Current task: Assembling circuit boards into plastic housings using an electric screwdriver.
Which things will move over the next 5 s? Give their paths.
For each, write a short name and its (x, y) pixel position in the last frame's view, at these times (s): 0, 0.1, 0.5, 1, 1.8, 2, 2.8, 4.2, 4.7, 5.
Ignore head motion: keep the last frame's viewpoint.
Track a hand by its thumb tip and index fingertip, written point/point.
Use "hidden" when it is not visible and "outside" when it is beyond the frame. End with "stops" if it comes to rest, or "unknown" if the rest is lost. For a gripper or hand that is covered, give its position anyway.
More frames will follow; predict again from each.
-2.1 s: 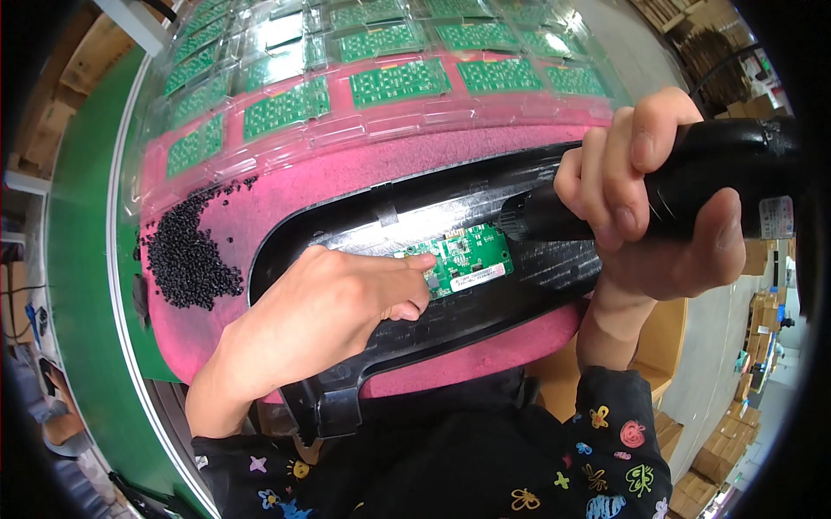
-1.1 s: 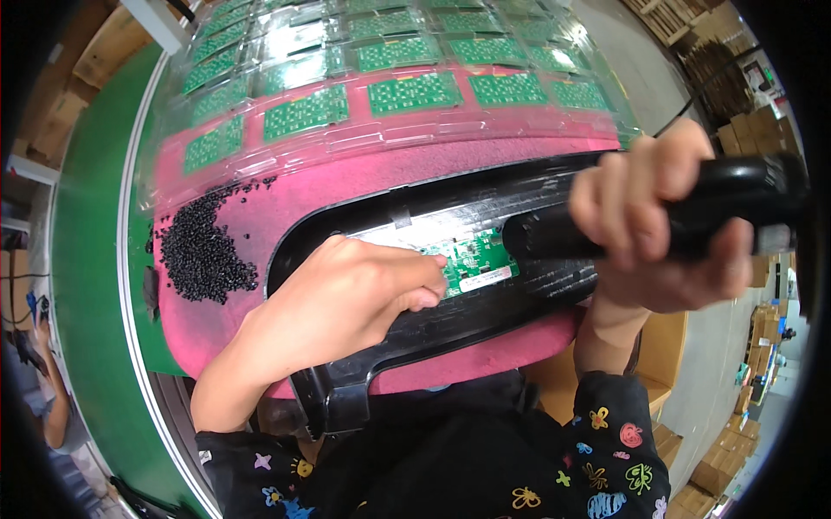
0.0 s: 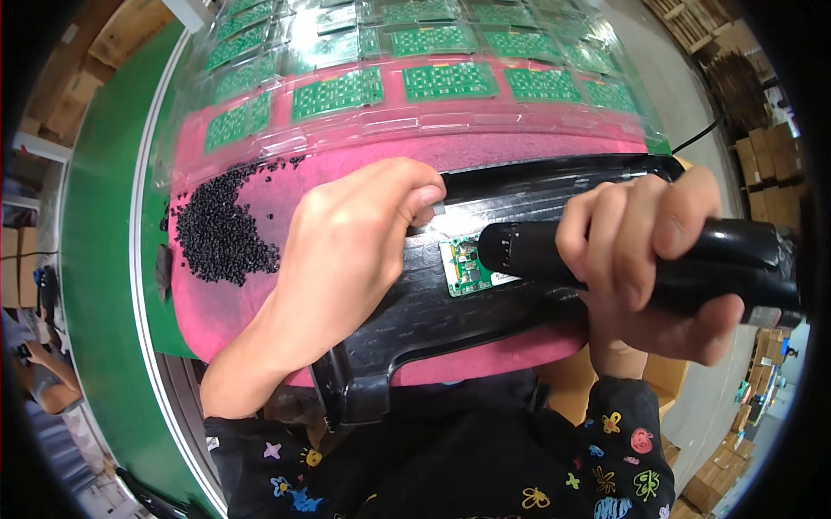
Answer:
black electric screwdriver: (656, 262) (647, 254) (620, 194) (661, 252) (661, 258) (645, 279) (607, 324) (751, 207) (657, 195) (653, 140)
left hand: (419, 192)/(428, 187) (421, 200)/(431, 195) (413, 237)/(412, 222) (446, 253)/(439, 232) (453, 274)/(445, 255) (438, 239)/(441, 223) (441, 242)/(434, 218) (375, 200)/(328, 162) (365, 150)/(358, 128) (393, 189)/(393, 136)
right hand: (734, 353)/(680, 236) (728, 339)/(656, 221) (633, 252)/(540, 154) (773, 299)/(696, 207) (752, 317)/(649, 231) (706, 354)/(619, 238) (595, 463)/(557, 288) (681, 257)/(657, 196) (608, 279)/(586, 254) (626, 197)/(587, 153)

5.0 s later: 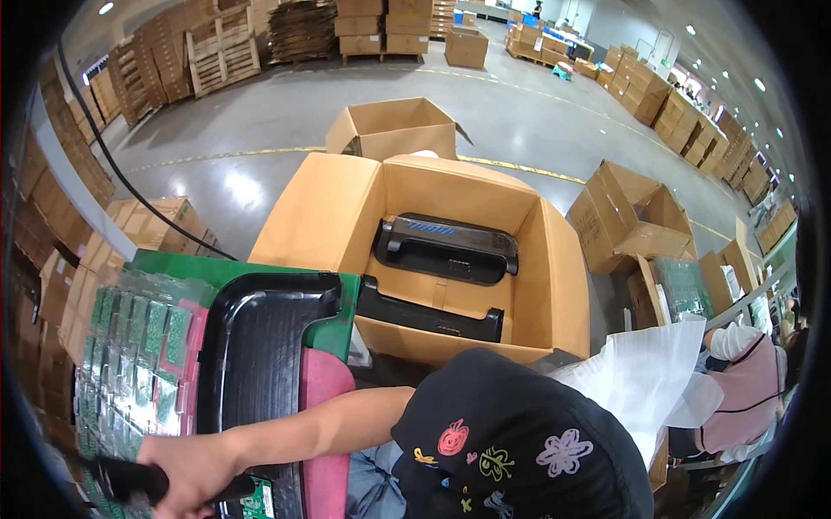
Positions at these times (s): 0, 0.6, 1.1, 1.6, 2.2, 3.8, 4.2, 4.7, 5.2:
black electric screwdriver: (149, 483) (156, 348) stops
black plastic housing: (257, 396) (256, 450) (274, 449) (247, 458) hidden hidden hidden hidden hidden
green circuit board: (258, 501) (266, 502) (283, 508) (255, 497) hidden hidden hidden hidden hidden
black plastic housing: (431, 315) (431, 315) (431, 315) (431, 315) hidden (427, 293) (445, 181) (304, 387) (265, 506)
left hand: outside/(191, 513) outside outside outside unknown
right hand: outside/(166, 509) (343, 435)/(393, 283) (605, 201)/(605, 188) unknown

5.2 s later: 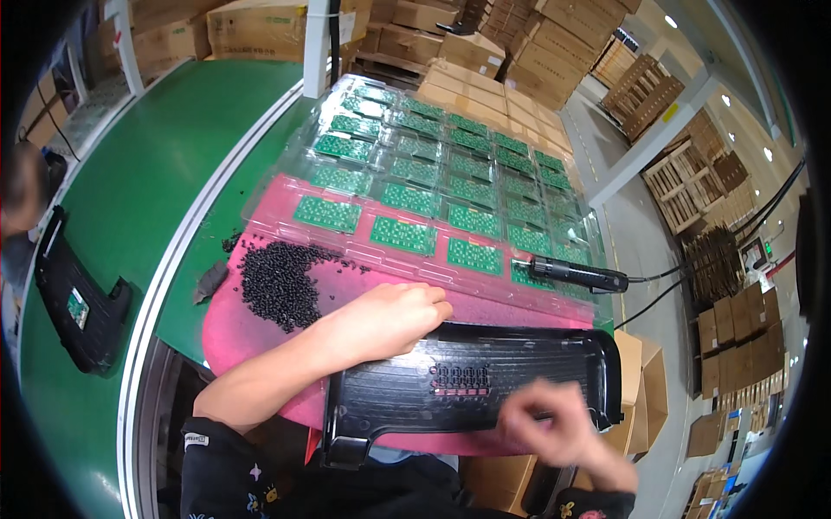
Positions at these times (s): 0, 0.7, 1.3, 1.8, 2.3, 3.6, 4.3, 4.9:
black electric screwdriver: (578, 275) (578, 275) (578, 275) (578, 275) (578, 275) (578, 275) (565, 257) (581, 325)
black plastic housing: (474, 383) (469, 377) (453, 391) stops
green circuit board: hidden (467, 123) (479, 313) (485, 329) (457, 380) (454, 364) stops
left hand: (426, 329)/(434, 315) (440, 317)/(443, 290) (454, 325)/(478, 293) (435, 348)/(463, 295) (407, 401)/(427, 361) (363, 253)/(351, 247) (342, 251)/(342, 248) (418, 309)/(419, 298)
right hand: (505, 407)/(502, 405) (471, 161)/(483, 129) (509, 342)/(538, 286) (502, 358)/(528, 316) (486, 405)/(493, 365) (554, 328)/(573, 297) (561, 243)/(557, 242) (640, 305)/(609, 284)

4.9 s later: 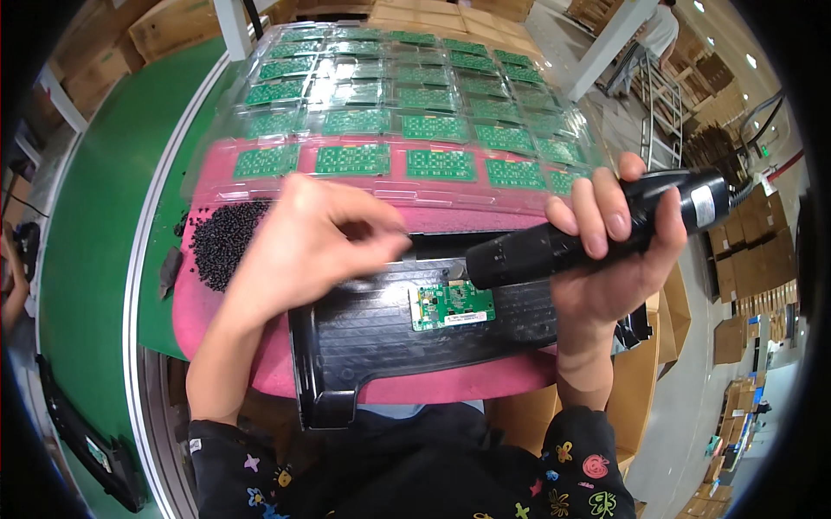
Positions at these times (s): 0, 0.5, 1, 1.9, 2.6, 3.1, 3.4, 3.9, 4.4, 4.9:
black electric screwdriver: (604, 227) (607, 274) (608, 296) (610, 248) (594, 219) (594, 278) (592, 297) (585, 295) (545, 279) (506, 218)
left hand: (389, 244)/(387, 230) (444, 301)/(457, 285) (440, 309)/(444, 293) (428, 285)/(430, 274) (417, 321)/(416, 307) (429, 316)/(424, 306) (434, 320)/(422, 306) (436, 302)/(429, 287) (413, 251)/(414, 239) (404, 229)/(388, 229)
right hand: (677, 190)/(633, 164) (704, 266)/(670, 234) (708, 304)/(678, 264) (650, 237)/(605, 214) (578, 208)/(554, 201) (679, 276)/(644, 246) (688, 306)/(657, 266) (674, 318)/(639, 269) (605, 304)/(563, 248) (475, 228)/(459, 204)

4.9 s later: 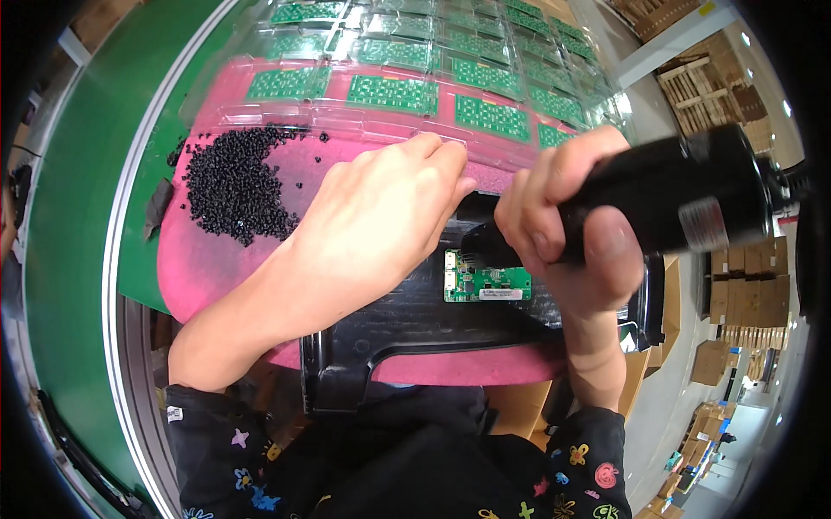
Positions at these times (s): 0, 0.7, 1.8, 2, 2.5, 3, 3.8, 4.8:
black electric screwdriver: (623, 208) (650, 292) (634, 309) (625, 305) (624, 315) (665, 320) (675, 286) (592, 172)
black plastic housing: (483, 314) (483, 314) (483, 314) (483, 314) (483, 314) (483, 314) (483, 314) (491, 281)
left hand: (457, 185)/(436, 182) (471, 268)/(469, 246) (475, 229)/(456, 215) (467, 238)/(464, 214) (437, 268)/(439, 249) (466, 299)/(480, 260) (440, 296)/(470, 248) (425, 206)/(415, 183)
right hand: (606, 215)/(559, 174) (749, 339)/(725, 281) (658, 361)/(607, 270) (595, 395)/(569, 285) (663, 400)/(626, 288) (738, 389)/(722, 298) (674, 311)/(635, 245) (662, 212)/(649, 178)

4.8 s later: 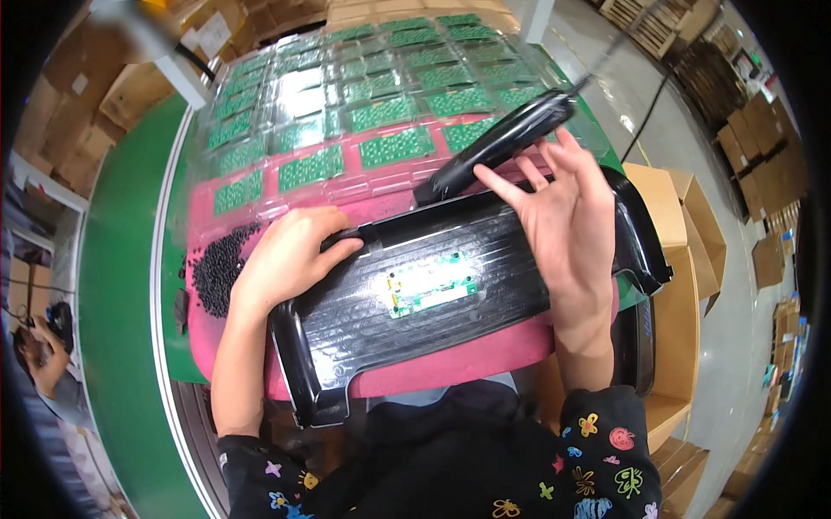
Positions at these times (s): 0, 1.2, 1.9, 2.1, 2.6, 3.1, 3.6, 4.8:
black electric screwdriver: (496, 145) hidden (527, 163) stops
black plastic housing: (454, 285) (436, 155) hidden hidden hidden hidden hidden hidden
green circuit board: (432, 284) (281, 299) hidden hidden hidden hidden hidden hidden
black plastic housing: hidden (624, 331) (624, 331) (624, 331) (624, 331) (624, 331) (624, 331) (697, 348)
left hand: (356, 248)/(345, 232) (159, 322)/(156, 305) (61, 337)/(60, 334) (91, 336)/(77, 331) (96, 387)/(82, 401) outside outside (573, 448)/(615, 404)
right hand: (563, 144)/(540, 120) (672, 295)/(681, 285) (579, 362)/(589, 358) (591, 368)/(602, 363) (586, 363)/(608, 356) (575, 358)/(595, 353) (589, 367)/(609, 357) (679, 392)/(681, 376)

